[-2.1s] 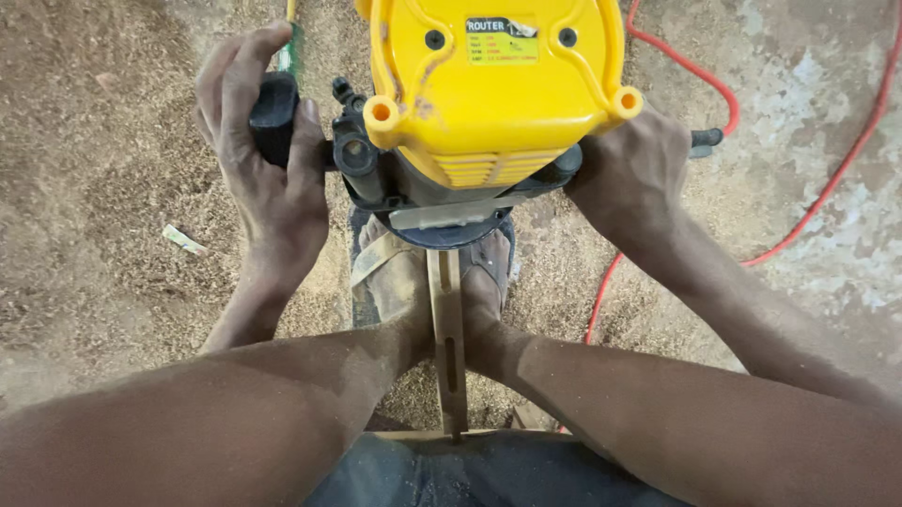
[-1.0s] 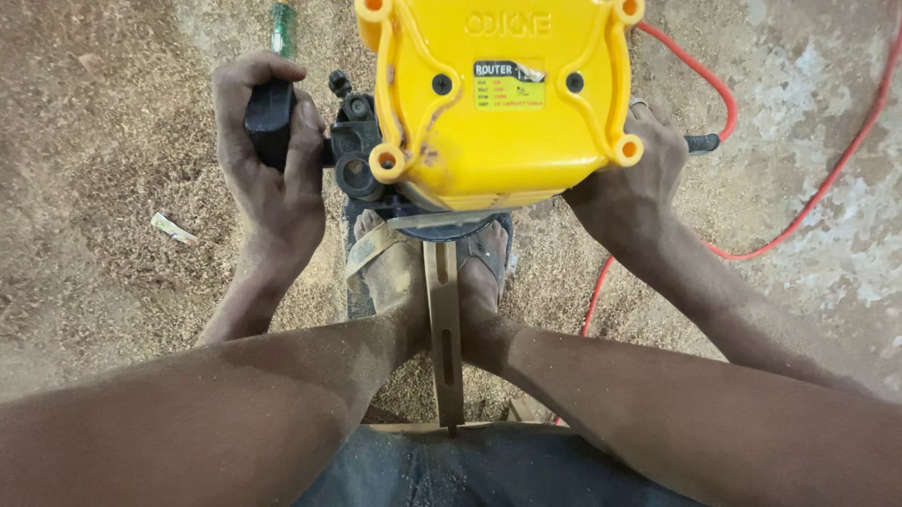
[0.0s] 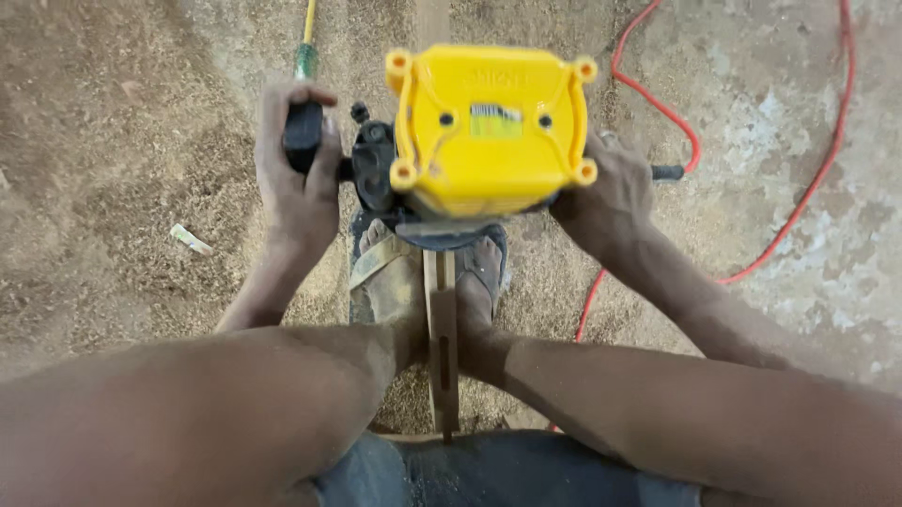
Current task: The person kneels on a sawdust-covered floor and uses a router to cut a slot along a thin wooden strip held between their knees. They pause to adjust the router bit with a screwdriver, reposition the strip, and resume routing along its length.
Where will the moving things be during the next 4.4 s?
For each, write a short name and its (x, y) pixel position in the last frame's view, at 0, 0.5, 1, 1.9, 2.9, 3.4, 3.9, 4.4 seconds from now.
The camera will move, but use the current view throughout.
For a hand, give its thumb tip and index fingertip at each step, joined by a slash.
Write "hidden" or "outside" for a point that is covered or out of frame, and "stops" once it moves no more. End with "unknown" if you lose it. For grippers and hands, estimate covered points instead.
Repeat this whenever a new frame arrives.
yellow and black electric router: (474, 152) (464, 98) (474, 122) (472, 132) (469, 119) (470, 112) (463, 101) (460, 100)
left hand: (330, 116)/(326, 106) (324, 86)/(319, 66) (332, 105)/(331, 83) (327, 93)/(325, 87) (324, 89)/(324, 77) (327, 85)/(321, 78) (314, 89)/(315, 76) (321, 58)/(319, 53)
right hand: (551, 176)/(556, 145) (544, 146)/(562, 99) (560, 152)/(558, 147) (564, 139)/(568, 141) (564, 143)/(568, 146) (568, 143)/(567, 147) (555, 132)/(560, 118) (555, 132)/(557, 109)

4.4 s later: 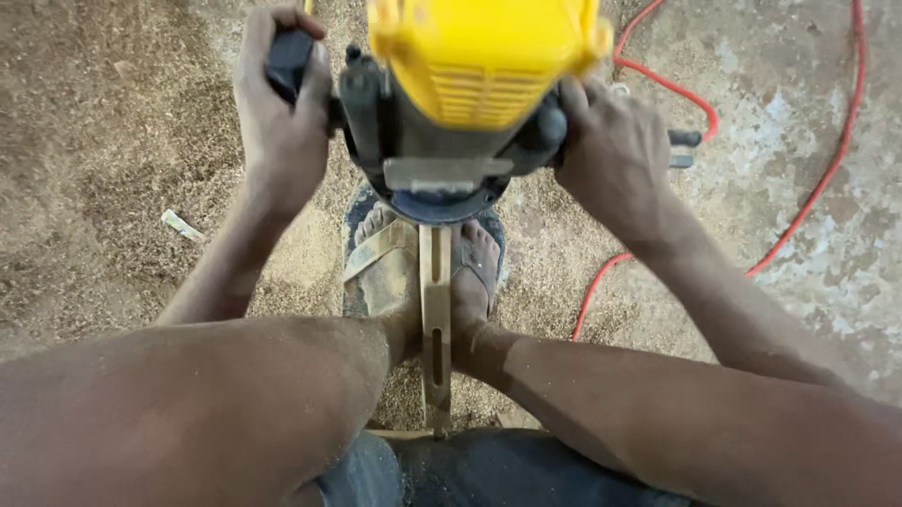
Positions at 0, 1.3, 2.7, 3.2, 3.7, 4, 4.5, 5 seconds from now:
yellow and black electric router: (462, 93) (474, 97) (473, 120) (480, 102) (482, 89) (474, 73) (483, 72) (477, 63)
left hand: (321, 45)/(318, 40) (330, 62)/(332, 50) (327, 68)/(323, 64) (329, 63)/(327, 51) (331, 51)/(330, 32) (328, 40)/(325, 27) (334, 34)/(336, 15) (338, 37)/(333, 25)
right hand: (558, 129)/(561, 105) (570, 143)/(570, 146) (560, 141)/(570, 117) (576, 128)/(574, 123) (572, 129)/(571, 126) (549, 128)/(563, 99) (550, 132)/(574, 101) (563, 116)/(564, 89)

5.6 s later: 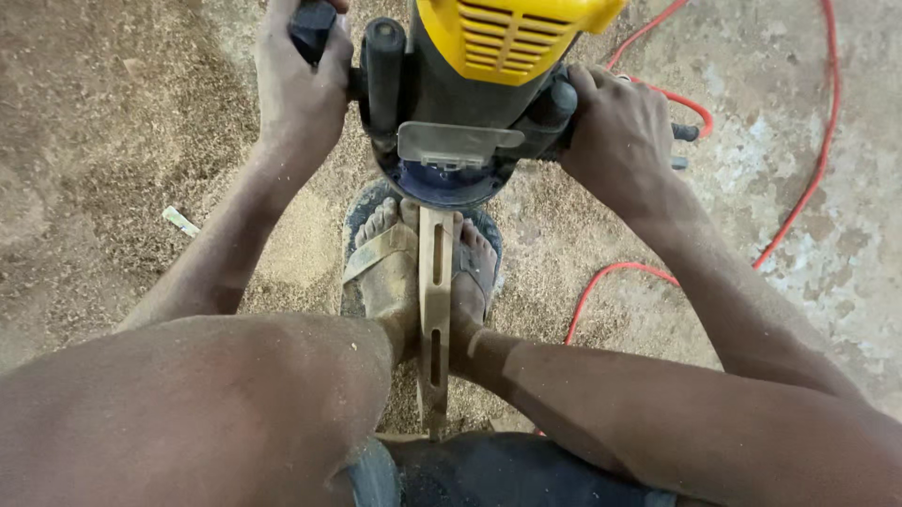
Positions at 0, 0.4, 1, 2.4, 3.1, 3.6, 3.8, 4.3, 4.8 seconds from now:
yellow and black electric router: (479, 79) (480, 88) (480, 91) (468, 87) (478, 95) (473, 97) (467, 70) (479, 68) (480, 67)
left hand: (338, 33)/(336, 21) (339, 55)/(337, 40) (341, 50)/(339, 43) (332, 38)/(329, 28) (343, 45)/(342, 38) (335, 44)/(335, 38) (333, 15)/(331, 2) (343, 20)/(341, 9) (340, 30)/(341, 4)
right hand: (550, 136)/(564, 111) (568, 131)/(567, 114) (561, 136)/(562, 134) (560, 125)/(565, 101) (572, 126)/(565, 121) (564, 123)/(556, 104) (536, 125)/(554, 101) (534, 134)/(567, 104) (530, 127)/(564, 99)

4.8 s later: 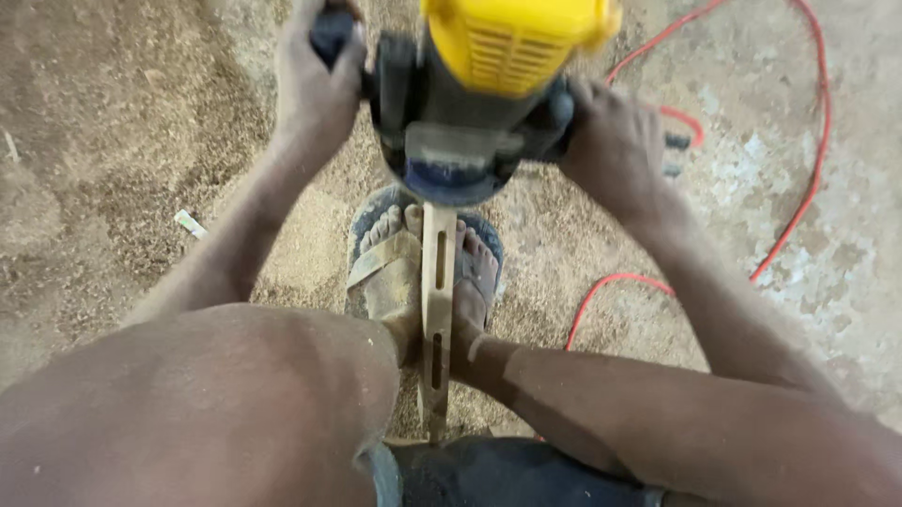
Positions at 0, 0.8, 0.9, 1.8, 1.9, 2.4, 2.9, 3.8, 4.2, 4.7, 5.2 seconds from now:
yellow and black electric router: (485, 82) (479, 95) (483, 106) (482, 88) (484, 99) (484, 91) (485, 81) (485, 82) (484, 89) (484, 90) (484, 78)
left hand: (350, 44)/(352, 20) (348, 43)/(345, 28) (350, 57)/(347, 51) (346, 33)/(331, 20) (347, 53)/(342, 35) (350, 39)/(348, 26) (352, 28)/(341, 32) (356, 24)/(353, 10) (357, 37)/(351, 36) (351, 39)/(350, 26) (350, 28)/(350, 6)
right hand: (533, 139)/(566, 113) (564, 123)/(569, 94) (575, 135)/(570, 122) (545, 138)/(570, 107) (572, 130)/(574, 107) (556, 127)/(565, 94) (550, 126)/(567, 92) (544, 114)/(566, 101) (573, 127)/(569, 115) (567, 119)/(567, 100) (555, 116)/(574, 93)

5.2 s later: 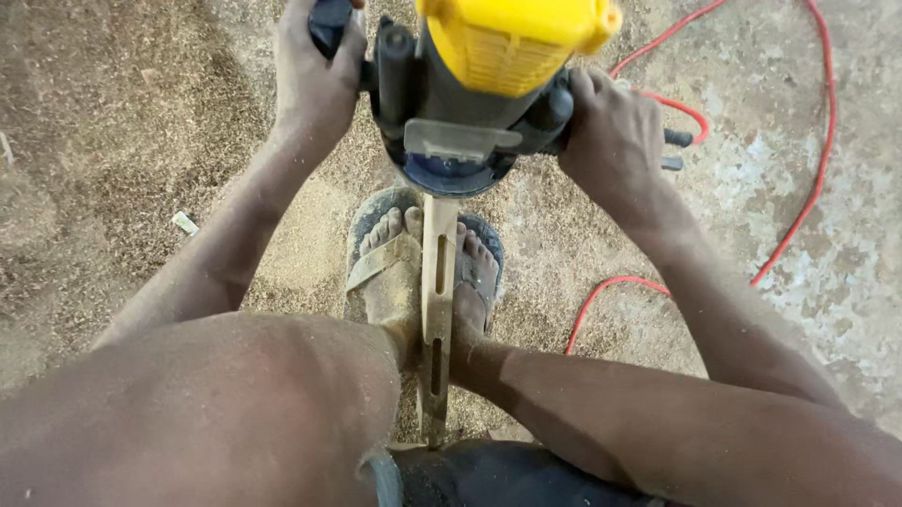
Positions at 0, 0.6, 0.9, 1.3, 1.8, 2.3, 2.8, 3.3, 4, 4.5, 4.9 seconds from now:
yellow and black electric router: (485, 79) (488, 102) (486, 165) (478, 159) (476, 129) (489, 56) (478, 37) (483, 42) (476, 26) stops
left hand: (350, 28)/(350, 5) (358, 63)/(357, 57) (357, 116)/(355, 104) (357, 107)/(354, 92) (362, 73)/(358, 59) (351, 31)/outside (347, 19)/outside (354, 23)/outside outside (350, 2)/outside outside
right hand: (556, 117)/(575, 94) (572, 157)/(565, 145) (557, 195)/(559, 177) (551, 196)/(559, 170) (553, 169)/(553, 132) (564, 122)/(562, 86) (554, 102)/(564, 42) (565, 104)/(563, 38) (543, 85)/(558, 65) (541, 78)/(561, 63) (535, 80)/(559, 52)

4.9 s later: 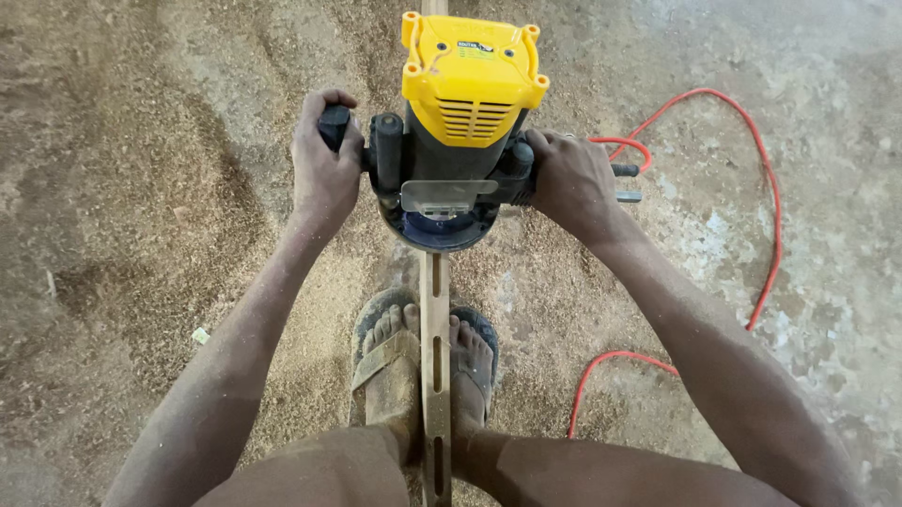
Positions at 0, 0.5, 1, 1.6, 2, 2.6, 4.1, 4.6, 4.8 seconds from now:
yellow and black electric router: (458, 132) (458, 133) (460, 142) (453, 159) (457, 151) (456, 153) (457, 133) (460, 136) (457, 125)
left hand: (352, 124)/(349, 103) (351, 132)/(346, 100) (349, 142)/(351, 108) (341, 148)/(344, 121) (343, 137)/(348, 115) (345, 138)/(348, 124) (350, 113)/(349, 103) (352, 118)/(351, 101) (351, 91)/(350, 81)
right hand: (513, 173)/(531, 149) (521, 172)/(532, 152) (530, 170)/(535, 153) (526, 179)/(527, 167) (530, 173)/(530, 167) (529, 169)/(529, 153) (520, 168)/(535, 156) (533, 163)/(535, 149) (515, 166)/(533, 153)

